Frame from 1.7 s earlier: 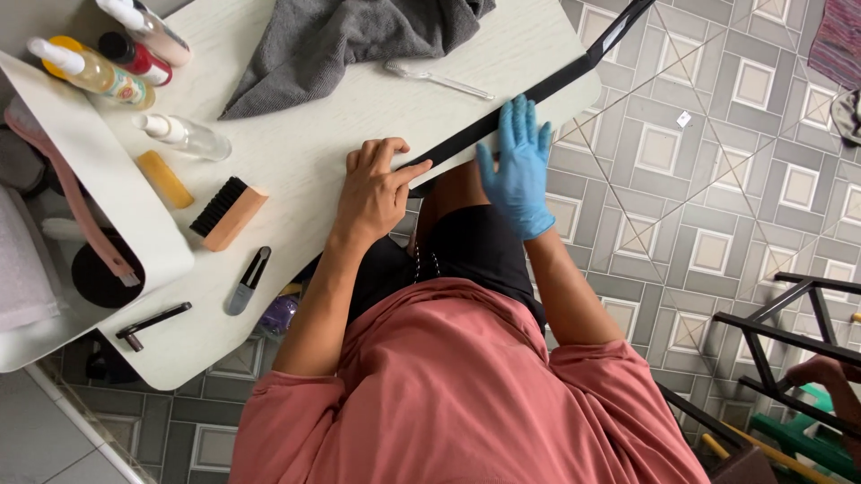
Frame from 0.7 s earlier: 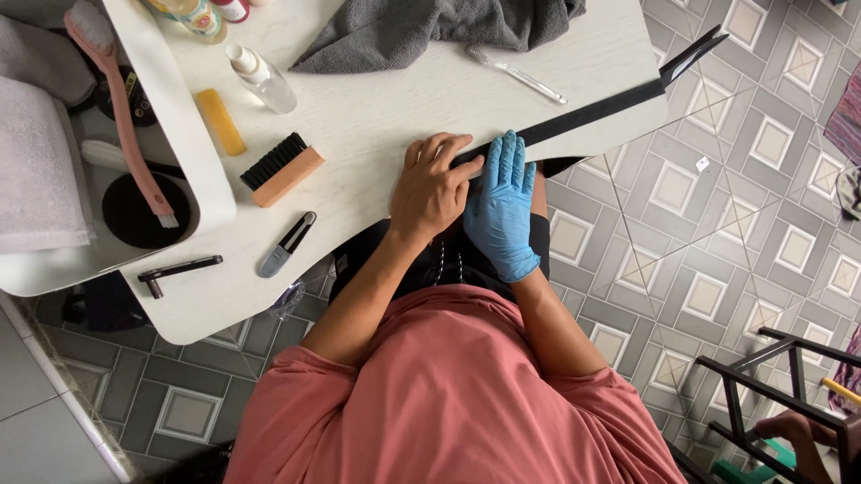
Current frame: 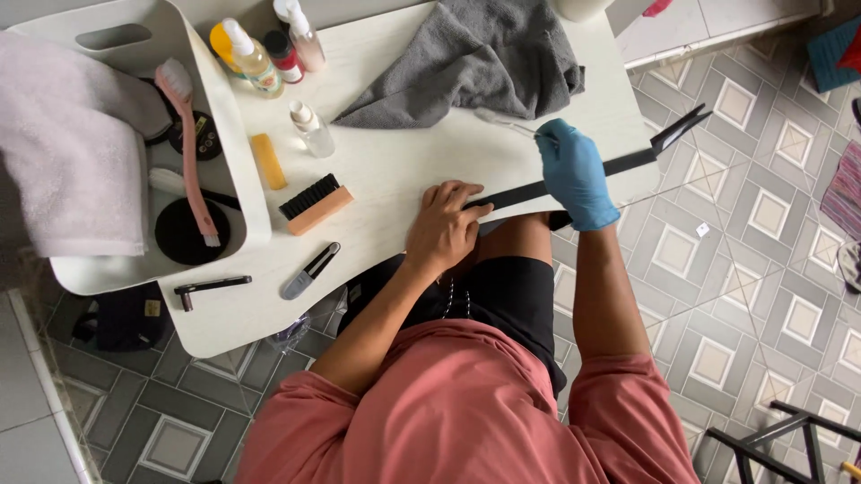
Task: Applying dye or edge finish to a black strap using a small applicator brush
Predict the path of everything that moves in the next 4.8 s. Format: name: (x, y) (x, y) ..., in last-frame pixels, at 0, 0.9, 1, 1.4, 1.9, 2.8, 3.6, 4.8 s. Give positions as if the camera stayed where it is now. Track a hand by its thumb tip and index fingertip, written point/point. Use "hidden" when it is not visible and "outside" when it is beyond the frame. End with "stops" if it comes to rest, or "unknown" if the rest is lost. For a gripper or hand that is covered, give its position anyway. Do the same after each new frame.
long black strap: (538, 190) (546, 187) (551, 184) (557, 182) (557, 182) (561, 186) (557, 182) (550, 183)
clear toothbrush: (518, 126) (487, 96) (487, 96) (487, 96) (487, 96) (487, 96) (487, 96) (547, 30)
clear spray bottle: (313, 133) (313, 133) (313, 133) (396, 152) (599, 202) (646, 192) (369, 128) (305, 143)
left hand: (471, 218)/(488, 212) (472, 217)/(463, 224) (469, 217)/(462, 222) (467, 218)/(468, 213) (469, 219)/(489, 211) (468, 217)/(488, 209) (468, 224)/(457, 234) (470, 221)/(484, 209)
right hand: (541, 135)/(540, 132) (365, 144)/(370, 86) (318, 152)/(323, 79) (388, 153)/(390, 106) (579, 213)/(623, 170) (633, 199)/(647, 167) (347, 144)/(346, 95) (560, 60)/(557, 53)

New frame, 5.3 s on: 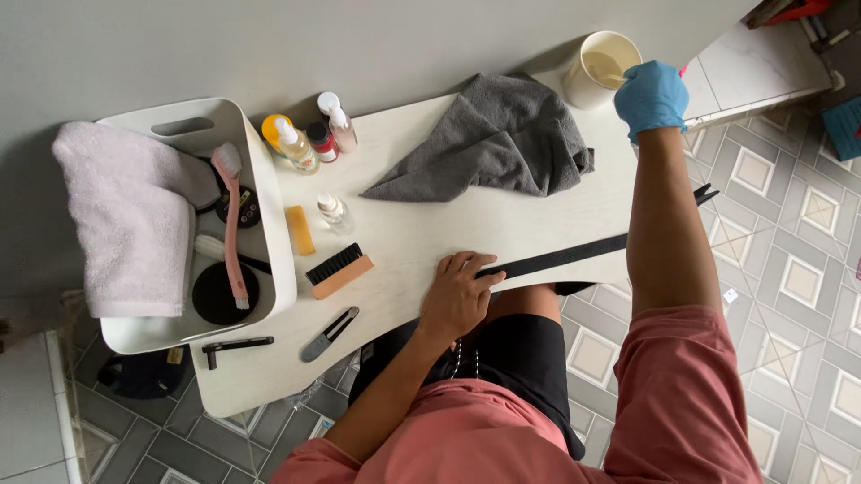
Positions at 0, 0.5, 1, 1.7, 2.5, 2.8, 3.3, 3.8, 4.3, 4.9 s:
clear toothbrush: (620, 79) (638, 65) (642, 153) (570, 282) (646, 266) (551, 286) (611, 270) (667, 254) (670, 262) (673, 259)
right hand: (638, 90)/(621, 82) (662, 77)/(645, 72) (656, 184)/(650, 163) (595, 303)/(588, 282) (642, 290)/(640, 271) (574, 306)/(569, 286) (616, 289)/(611, 271) (665, 269)/(661, 256) (662, 273)/(663, 261) (672, 278)/(676, 262)

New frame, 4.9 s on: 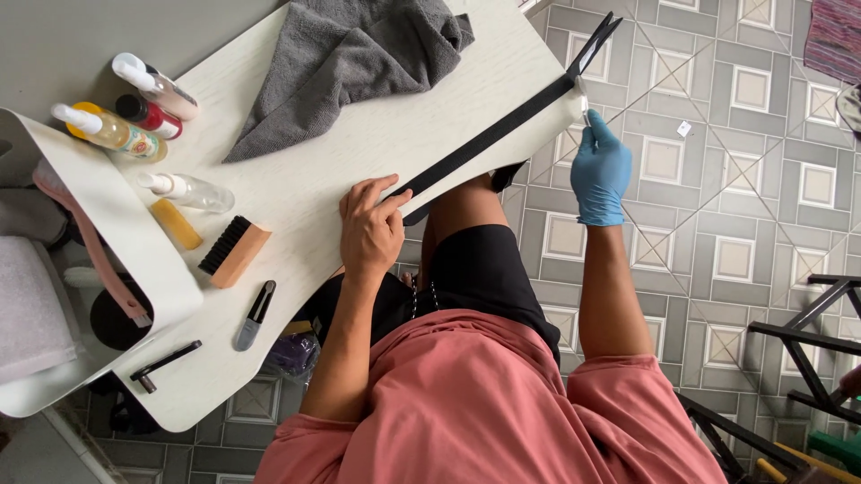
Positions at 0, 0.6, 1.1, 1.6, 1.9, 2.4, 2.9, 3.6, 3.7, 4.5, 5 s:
clear toothbrush: (585, 112) (522, 146) (462, 188) (486, 178) (569, 122) (543, 125) (519, 147) (502, 160) (568, 124) (444, 200) (454, 200)
right hand: (589, 132)/(589, 114) (529, 166)/(523, 148) (484, 196)/(476, 175) (506, 186)/(498, 169) (566, 143)/(562, 123) (545, 147)/(539, 129) (528, 169)/(522, 148) (512, 186)/(505, 163) (565, 148)/(562, 126) (464, 212)/(456, 189) (479, 212)/(469, 194)

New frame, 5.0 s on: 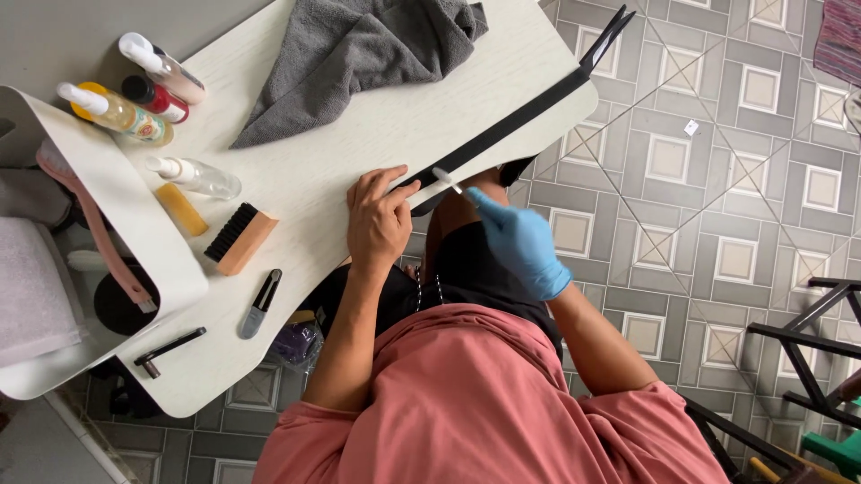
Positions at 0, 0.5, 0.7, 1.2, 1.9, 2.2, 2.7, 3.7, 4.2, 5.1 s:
clear toothbrush: (463, 192) (471, 187) (589, 106) (591, 106) (500, 159) (577, 119) (591, 117) (574, 119) (578, 114) (465, 184)
right hand: (488, 205)/(479, 186) (498, 197)/(487, 177) (585, 131)/(582, 111) (586, 132)/(583, 111) (518, 176)/(512, 152) (571, 143)/(569, 123) (579, 142)/(578, 119) (572, 143)/(569, 121) (574, 139)/(572, 115) (468, 208)/(469, 183)

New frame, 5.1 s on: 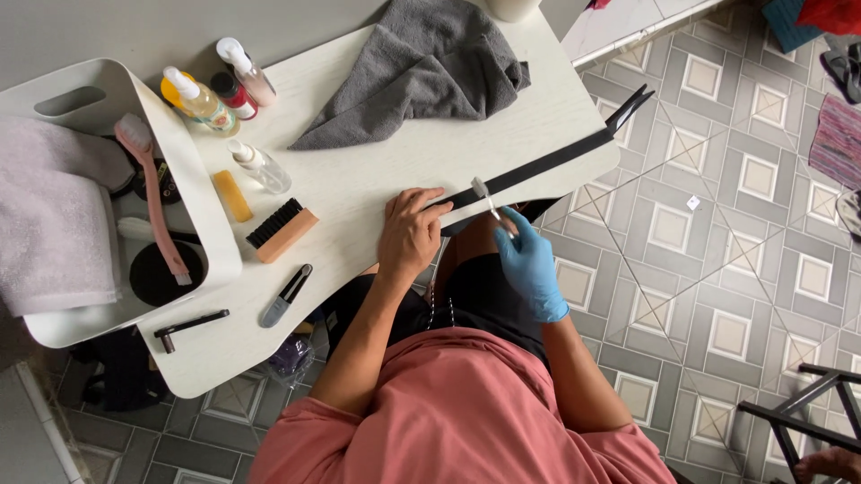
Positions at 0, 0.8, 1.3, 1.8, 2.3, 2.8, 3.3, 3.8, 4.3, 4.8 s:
long black strap: (525, 171) (521, 177) (540, 171) (549, 169) (542, 159) (541, 165) (533, 184) (532, 192) (519, 183) (518, 165)
clear toothbrush: (495, 212) (541, 169) (551, 152) (561, 148) (562, 144) (565, 143) (557, 146) (564, 138) (565, 137) (570, 130)
left hand: (432, 218)/(452, 207) (425, 222)/(450, 197) (470, 235)/(481, 197) (506, 222)/(502, 215) (532, 194)/(518, 187) (529, 207)/(517, 201) (508, 223)/(503, 236) (466, 271)/(460, 273) (427, 254)/(444, 238) (420, 213)/(442, 213)
right hand: (495, 234)/(499, 212) (543, 188)/(541, 166) (555, 173)/(557, 154) (564, 167)/(568, 145) (564, 162)/(565, 143) (563, 161)/(564, 141) (561, 163)/(564, 141) (571, 156)/(569, 138) (573, 157)/(569, 138) (576, 149)/(575, 132)

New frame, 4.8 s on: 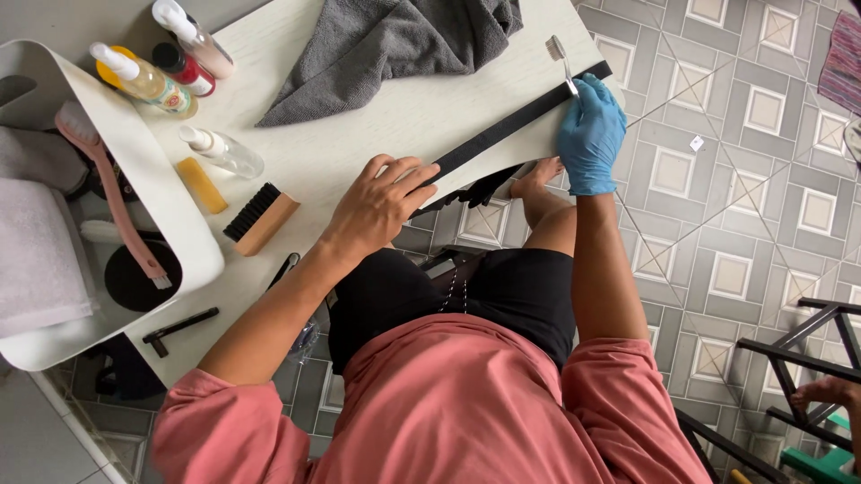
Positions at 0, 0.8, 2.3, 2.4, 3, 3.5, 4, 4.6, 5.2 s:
long black strap: (511, 124) (506, 120) (498, 123) (498, 120) (505, 112) stops
clear toothbrush: (568, 77) (584, 71) hidden outside outside (555, 134) (570, 134) (491, 172) (528, 145)
right hand: (575, 98)/(574, 79) (585, 83)/(577, 70) unknown

